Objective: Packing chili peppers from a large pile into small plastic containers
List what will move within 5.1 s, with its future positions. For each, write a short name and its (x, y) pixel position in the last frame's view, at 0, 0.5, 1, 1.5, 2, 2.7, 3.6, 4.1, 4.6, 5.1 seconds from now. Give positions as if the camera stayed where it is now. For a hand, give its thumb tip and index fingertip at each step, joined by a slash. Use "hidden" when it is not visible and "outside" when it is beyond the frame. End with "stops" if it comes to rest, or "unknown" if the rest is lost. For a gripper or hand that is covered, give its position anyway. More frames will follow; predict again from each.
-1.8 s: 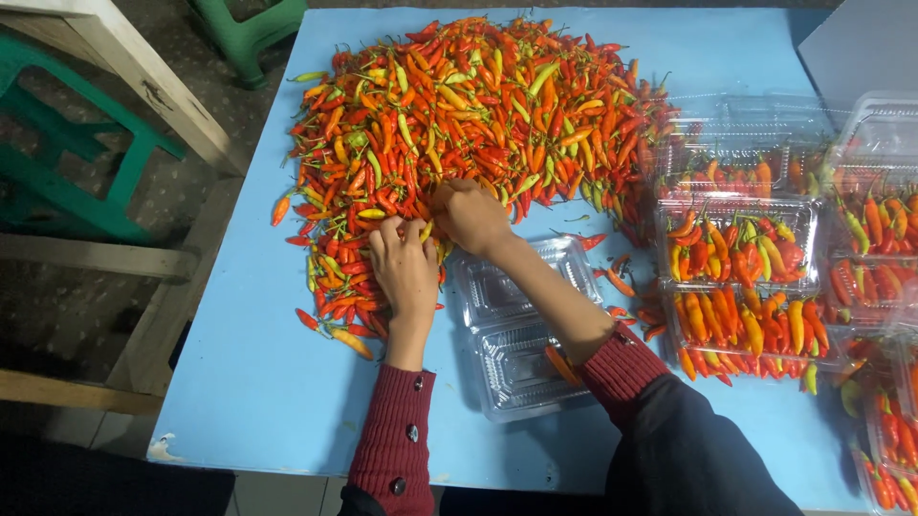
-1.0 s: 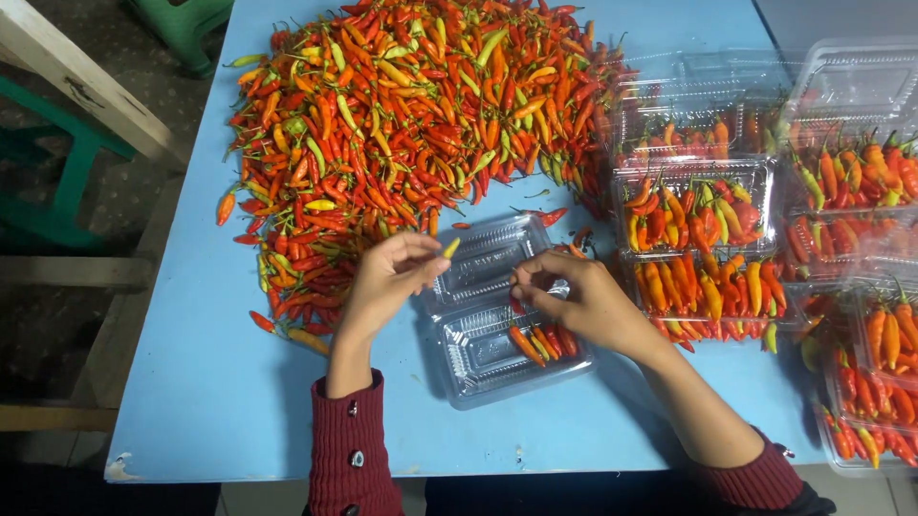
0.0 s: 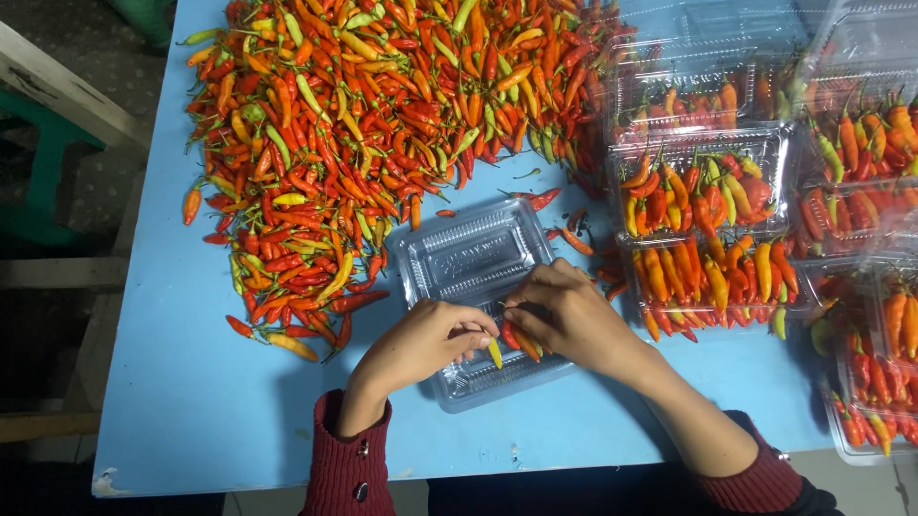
orange-red chili pepper: hidden hidden hidden hidden hidden hidden (423, 273) (473, 353) (477, 356) (480, 359)
small red chili pepper: hidden hidden hidden hidden hidden hidden (455, 292) (499, 335) (492, 353) (494, 354)
left hand: (485, 339)/(494, 341) (486, 333)/(498, 336) (492, 338)/(502, 333) (492, 345)/(489, 345) (434, 277)/(432, 284) (383, 267)/(379, 265) (423, 257)/(422, 252) (467, 334)/(476, 330) (470, 341)/(480, 341) (473, 339)/(480, 341)
right hand: (508, 316)/(510, 309) (514, 315)/(518, 314) (509, 324)/(513, 315) (513, 330)/(517, 318) (504, 315)/(508, 305) (368, 220)/(370, 211) (471, 274)/(467, 266) (495, 316)/(489, 309) (481, 327)/(482, 321) (491, 328)/(491, 318)

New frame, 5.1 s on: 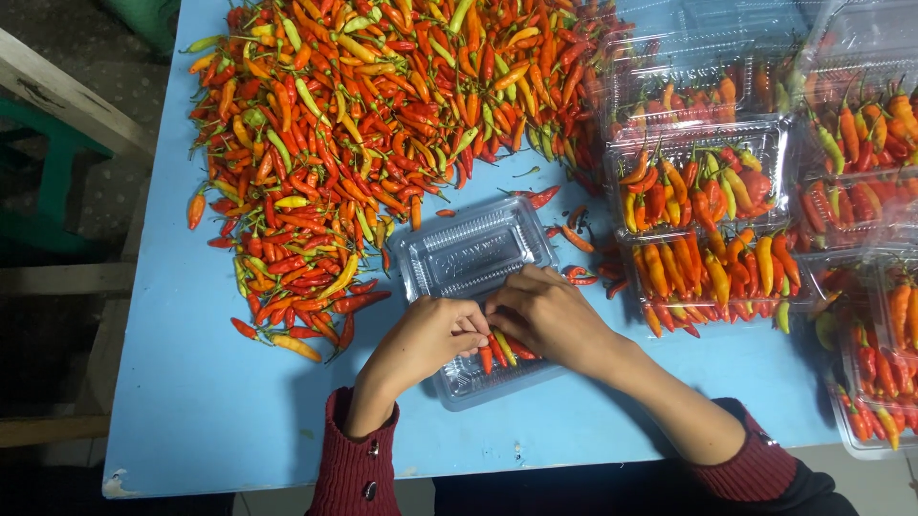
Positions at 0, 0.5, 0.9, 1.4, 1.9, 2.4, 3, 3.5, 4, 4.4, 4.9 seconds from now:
slim red chili pepper: hidden hidden hidden hidden hidden hidden (457, 340) (456, 359) (468, 367) stops
orange chili pepper: hidden hidden hidden hidden hidden (455, 231) (485, 339) (469, 355) stops
left hand: (478, 337)/(484, 339) (479, 341)/(476, 341) (483, 348)/(479, 346) (377, 231)/(382, 219) (395, 228)/(396, 211) (392, 216)/(391, 210) (450, 328)/(456, 326) (450, 345)/(457, 352) (455, 353)/(460, 357) (458, 358)/(459, 355) (375, 249)/(378, 253)
right hand: (495, 325)/(494, 316) (494, 312)/(496, 303) (495, 309)/(495, 300) (437, 252)/(434, 242) (411, 205)/(414, 196) (461, 217)/(455, 214) (477, 317)/(473, 311) (469, 329)/(471, 326) (470, 341)/(472, 335) (477, 341)/(476, 329) (472, 319)/(472, 310)

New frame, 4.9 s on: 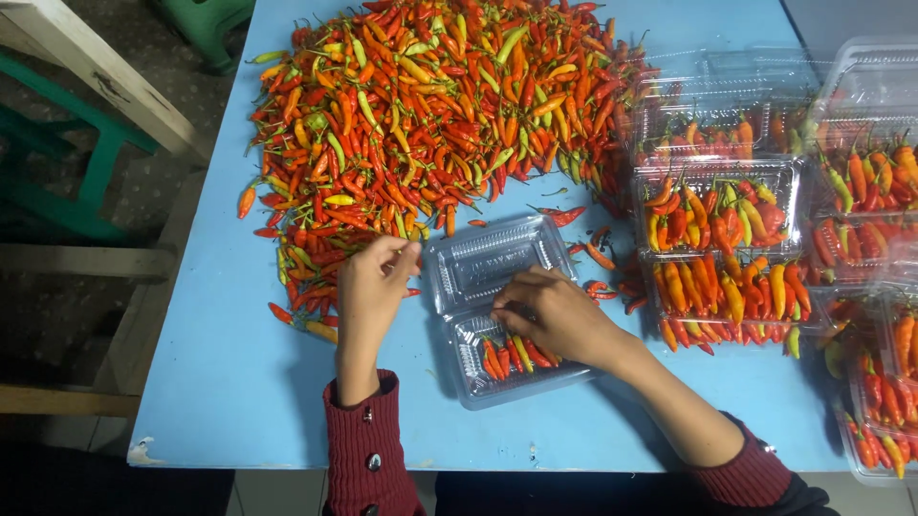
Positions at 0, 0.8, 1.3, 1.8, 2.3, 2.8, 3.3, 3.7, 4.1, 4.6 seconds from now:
long yellow chili pepper: hidden hidden (395, 233) (466, 322) (476, 354) (473, 343) stops
light orange chili pepper: hidden hidden (437, 206) (487, 294) (489, 353) (482, 363) stops
left hand: (415, 247)/(415, 253) (387, 257)/(381, 249) (395, 232)/(392, 219) (462, 289)/(467, 279) (468, 330)/(477, 326) (467, 322)/(473, 325) (468, 324)/(470, 324) (471, 328)/(463, 319) (408, 241)/(407, 247) (374, 258)/(382, 236)
right hand: (499, 320)/(499, 312) (415, 236)/(413, 233) (452, 200)/(448, 192) (504, 265)/(499, 264) (490, 325)/(494, 325) (485, 333)/(488, 327) (484, 334)/(489, 326) (484, 333)/(489, 326) (483, 310)/(486, 306) (433, 222)/(425, 222)

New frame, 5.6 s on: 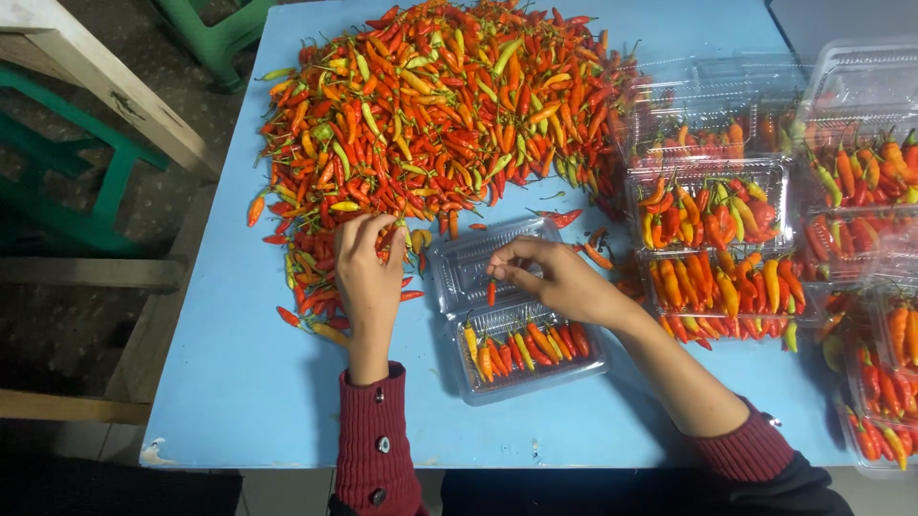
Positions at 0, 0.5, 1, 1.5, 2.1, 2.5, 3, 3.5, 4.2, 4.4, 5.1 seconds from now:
short red chili pepper: (491, 291) (541, 305) (576, 337) (578, 338) (576, 339) (564, 335) stops
long orange-red chili pepper: hidden (491, 280) (551, 339) (559, 342) (559, 343) (550, 344) (541, 345) stops
left hand: (401, 231)/(394, 222) (481, 267)/(480, 257) (548, 320)/(545, 315) (553, 326)/(548, 314) (556, 325)/(554, 298) (545, 313)/(552, 297) (390, 246)/(397, 230) (403, 260)/(408, 247) (399, 245)/(378, 238) (393, 251)/(384, 251) (474, 269)/(473, 258)
right hand: (498, 276)/(488, 274) (542, 277)/(532, 270) (558, 316)/(545, 305) (555, 315)/(540, 296) (554, 312)/(542, 292) (553, 307)/(542, 291) (512, 256)/(506, 254) (423, 251)/(420, 252) (436, 238)/(436, 239) (435, 225)/(430, 222) (556, 291)/(545, 294)

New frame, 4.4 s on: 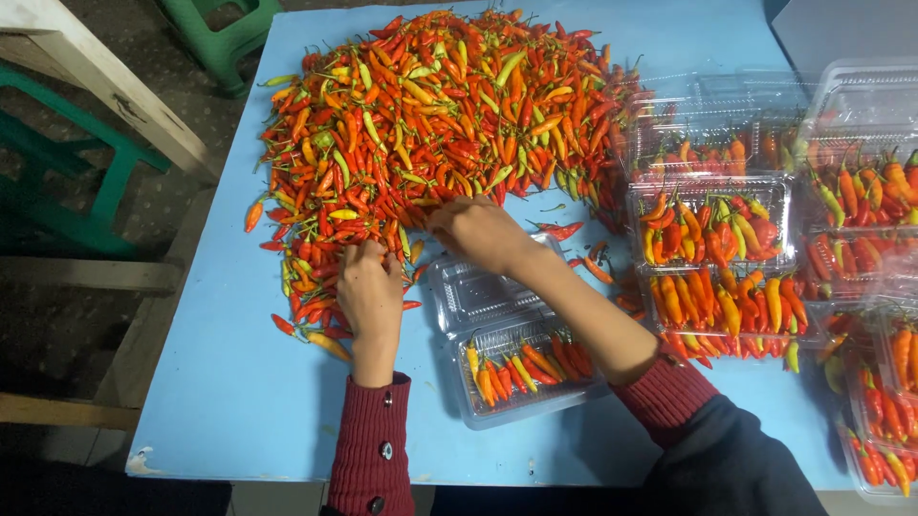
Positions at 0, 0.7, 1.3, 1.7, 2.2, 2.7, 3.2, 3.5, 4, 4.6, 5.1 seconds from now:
long orange chili pepper: hidden (490, 291) (544, 354) (542, 356) (543, 361) (547, 364) (548, 366) (553, 361) stops
small yellow chili pepper: hidden (541, 319) (559, 363) (558, 363) (561, 362) (562, 364) (544, 355) (552, 368) (568, 378) stops
left hand: (391, 259)/(383, 260) (473, 280)/(472, 269) (539, 336)/(546, 331) (540, 340)/(537, 336) (536, 339)/(531, 338) (536, 338)/(536, 337) (541, 340)/(533, 334) (541, 349)/(540, 321) (563, 372)/(560, 354) (565, 374)/(556, 354) (409, 254)/(409, 251)
right hand: (435, 234)/(430, 232) (555, 305)/(544, 308) (554, 341)/(561, 348) (556, 337)/(559, 343) (566, 341)/(555, 346) (557, 348)/(550, 350) (553, 339)/(547, 335) (554, 335)/(552, 333) (564, 341)/(564, 335) (566, 359)/(577, 354) (531, 314)/(534, 314)

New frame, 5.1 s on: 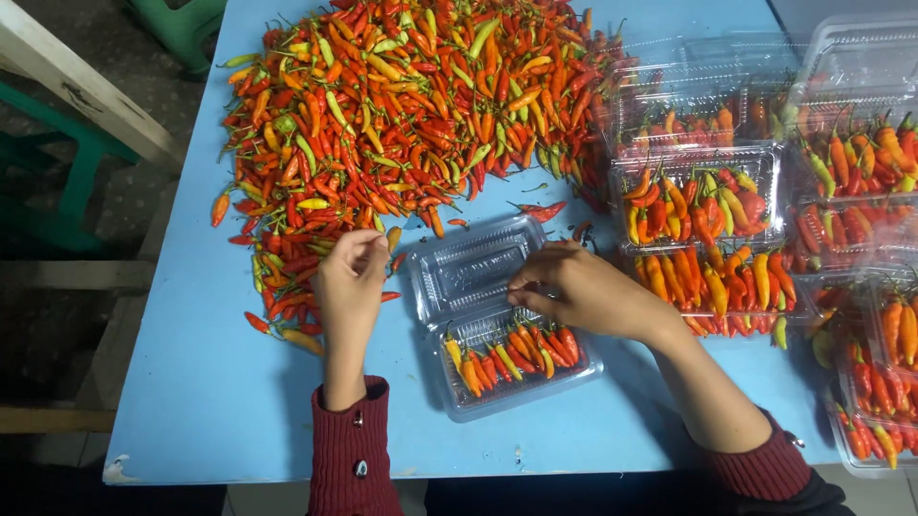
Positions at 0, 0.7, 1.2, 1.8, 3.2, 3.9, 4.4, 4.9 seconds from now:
thin red chili pepper: hidden (387, 253) (397, 240) (452, 274) (511, 366) (519, 367) stops
plump orange chili pepper: hidden hidden hidden (465, 247) (524, 346) stops
left hand: (382, 244)/(382, 240) (385, 261)/(385, 261) (394, 245)/(392, 239) (445, 266)/(445, 260) (511, 349)/(515, 344) (521, 356)/(518, 352) (476, 292)/(467, 309) (372, 259)/(383, 244)
right hand: (511, 303)/(515, 302) (447, 225)/(444, 228) (449, 229)/(446, 215) (464, 231)/(454, 226) (539, 374)/(550, 369) (534, 344)/(537, 341) (523, 335)/(525, 331) (445, 237)/(440, 230)

